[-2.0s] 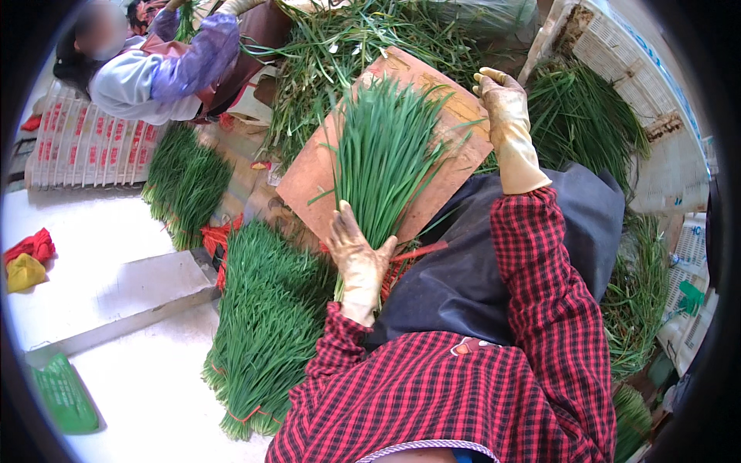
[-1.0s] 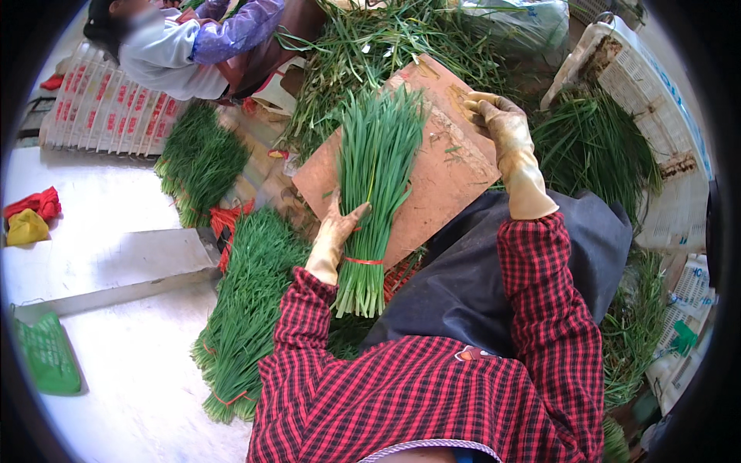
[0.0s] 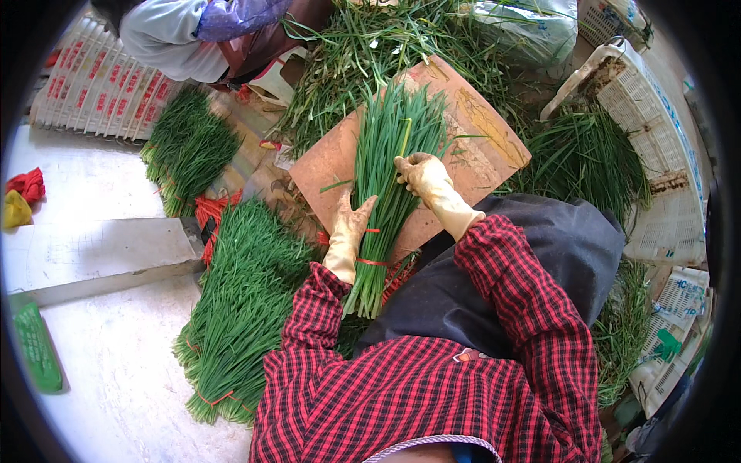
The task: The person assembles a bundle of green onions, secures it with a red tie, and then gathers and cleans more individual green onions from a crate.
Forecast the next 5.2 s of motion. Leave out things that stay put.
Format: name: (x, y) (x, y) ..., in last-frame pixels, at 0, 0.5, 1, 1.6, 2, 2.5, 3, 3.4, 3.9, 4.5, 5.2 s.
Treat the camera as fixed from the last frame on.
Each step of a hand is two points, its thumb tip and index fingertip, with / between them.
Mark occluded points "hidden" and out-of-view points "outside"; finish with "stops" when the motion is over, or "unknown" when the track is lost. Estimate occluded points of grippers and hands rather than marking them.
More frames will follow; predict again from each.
yellowed onion leaf: (404, 144) (408, 154) (380, 169) (495, 108) hidden hidden hidden hidden hidden hidden hidden
left hand: (370, 204)/(354, 187) (342, 216)/(368, 195) (349, 211)/(347, 189) (355, 210)/(339, 189) (337, 226)/(318, 206) (395, 207)/(344, 172) (375, 187)/(360, 176) (360, 177)/(357, 181) (385, 187)/(363, 175) (361, 179)/(352, 181) (388, 205)/(347, 166)
right hand: (393, 160)/(395, 169) (400, 161)/(397, 170) (380, 176)/(376, 187) (449, 182)/(438, 186) (373, 248)/(374, 242) (494, 133)/(472, 132) (390, 176)/(408, 181) (408, 174)/(406, 178) (388, 172)/(409, 175) (409, 177)/(417, 183) (418, 159)/(414, 175)

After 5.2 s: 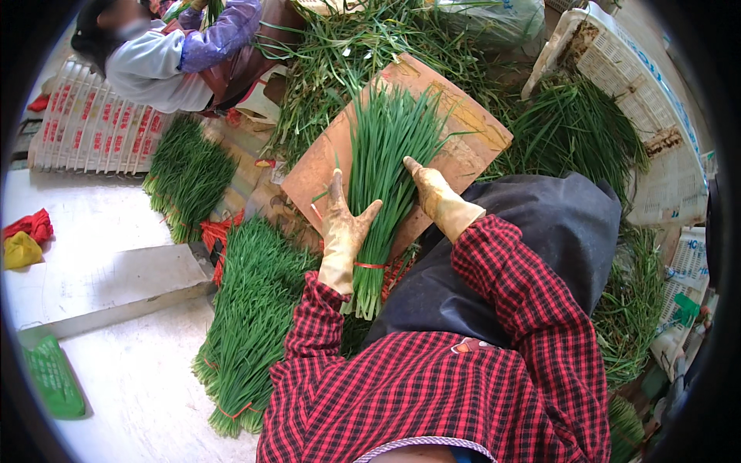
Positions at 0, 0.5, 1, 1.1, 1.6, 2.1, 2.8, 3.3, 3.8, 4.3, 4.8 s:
left hand: (379, 205)/(335, 172) (399, 238)/(360, 198) (400, 233)/(377, 190) (398, 235)/(376, 193) (401, 238)/(375, 194) (401, 240)/(381, 195) (399, 242)/(389, 198) stops
right hand: (408, 157)/(408, 173) (401, 159)/(406, 174) (422, 155)/(426, 161) (432, 146)/(438, 152) (436, 121)/(435, 118) (455, 115)/(451, 117) (413, 135)/(411, 131) (407, 128)/(419, 131) (408, 138)/(411, 132) (412, 141)/(408, 141) (469, 82)/(481, 75)

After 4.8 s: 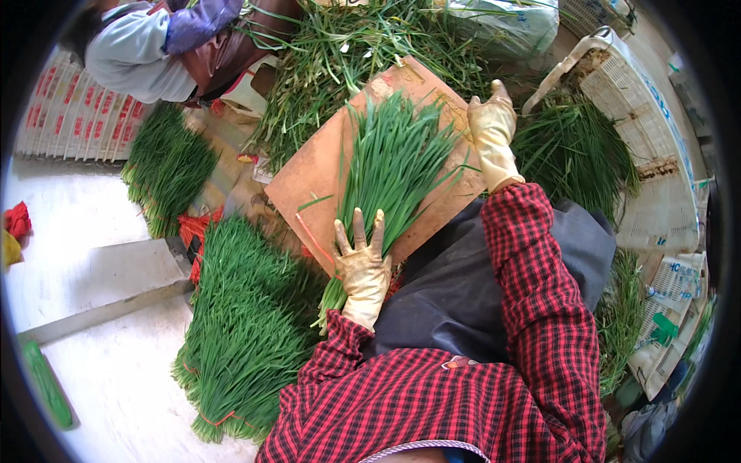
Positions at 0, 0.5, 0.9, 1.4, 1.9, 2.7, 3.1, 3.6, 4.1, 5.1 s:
tied bundle of green onions: (380, 199) (383, 198) (381, 198) (379, 198) (382, 196) (364, 200) (309, 298) (290, 388) (284, 391) hidden
right hand: (476, 94)/(489, 88) (426, 121)/(426, 133) (417, 162)/(426, 173) (410, 181)/(410, 177) (435, 128)/(438, 131) (414, 109)/(409, 108) (385, 149)/(383, 145) (399, 195)/(398, 185) (484, 215)/(477, 198) (530, 259)/(527, 238)

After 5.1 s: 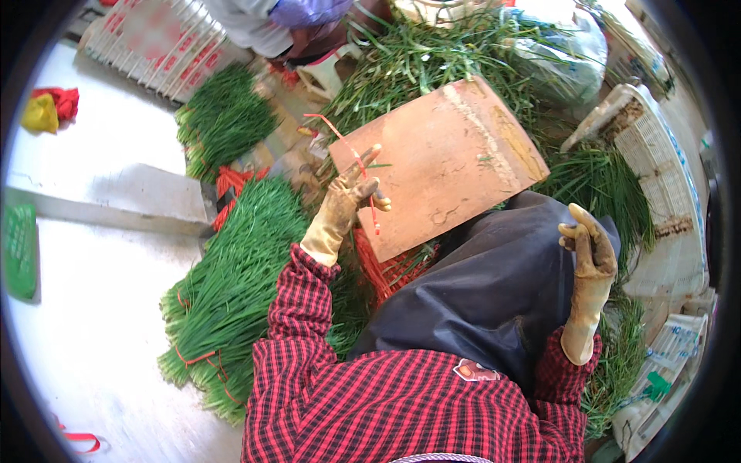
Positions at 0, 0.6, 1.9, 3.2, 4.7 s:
red tie: (360, 166) (416, 174) hidden hidden hidden
left hand: (378, 180)/(377, 153) (387, 154)/(399, 136) (606, 267)/(616, 257) (609, 268)/(609, 251) (614, 264)/(609, 254)
right hand: (582, 229)/(579, 210) (621, 315)/(623, 305) (603, 283)/(602, 285) (604, 275)/(620, 252) (619, 260)/(613, 257)

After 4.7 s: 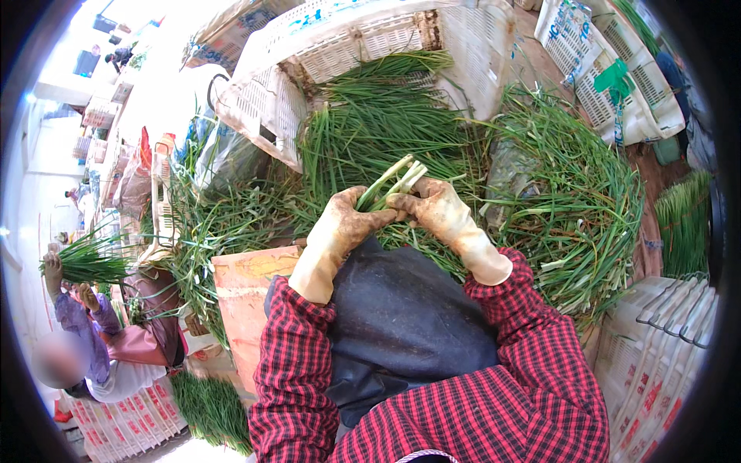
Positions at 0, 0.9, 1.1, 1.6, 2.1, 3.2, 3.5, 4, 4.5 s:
small bunch of green onions: (370, 197) (353, 193) (372, 202) (371, 204) (367, 204) (356, 219) (366, 219) (379, 228) (350, 208)
single green onion: hidden (425, 179) (384, 184) hidden hidden hidden hidden hidden hidden
left hand: (396, 207)/(388, 199) (362, 191)/(358, 185) (376, 209)/(380, 189) (380, 200)/(369, 190) (371, 202)/(368, 190) (363, 219)/(362, 203) (370, 218)/(369, 202) (374, 230)/(397, 202) (353, 204)/(361, 180)
right hand: (393, 199)/(391, 198) (461, 177)/(463, 176) (432, 198)/(431, 201) (465, 185)/(470, 183) (454, 179)/(457, 179) (445, 218)/(447, 214) (458, 152)/(457, 151) (405, 226)/(403, 221) (459, 200)/(466, 187)

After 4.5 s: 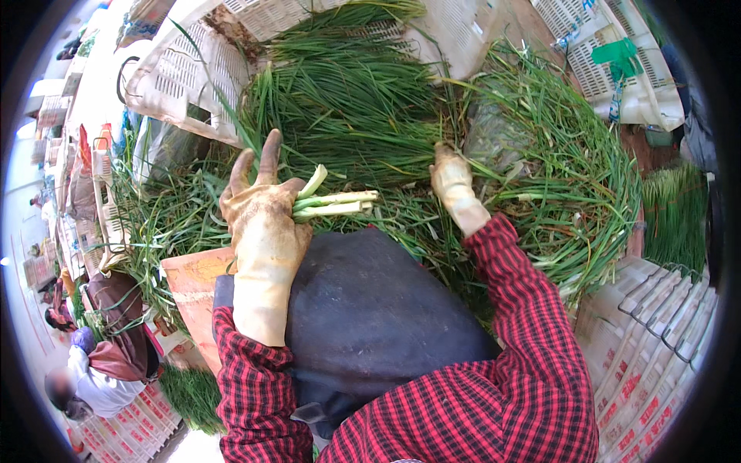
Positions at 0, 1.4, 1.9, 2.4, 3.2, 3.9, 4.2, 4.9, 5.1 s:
small bunch of green onions: (298, 207) (282, 205) (287, 198) (279, 190) (290, 184) (288, 196) (270, 194) (264, 195) (255, 195)
few green onion stalks: hidden hidden (378, 161) (370, 163) (334, 161) (339, 176) (327, 209) hidden hidden
left hand: (301, 200)/(310, 169) (298, 204)/(285, 185) (296, 197)/(285, 172) (287, 187)/(280, 166) (322, 189)/(304, 164) (319, 217)/(307, 203) (304, 202)/(297, 181) (312, 187)/(298, 172) (296, 185)/(285, 170)
right hand: (434, 170)/(443, 154) (407, 224)/(404, 219) (412, 159)/(407, 152) (423, 154)/(422, 143) (387, 117)/(369, 126) (420, 197)/(419, 151) (368, 151)/(359, 150) (287, 165)/(293, 161) (346, 150)/(335, 150)

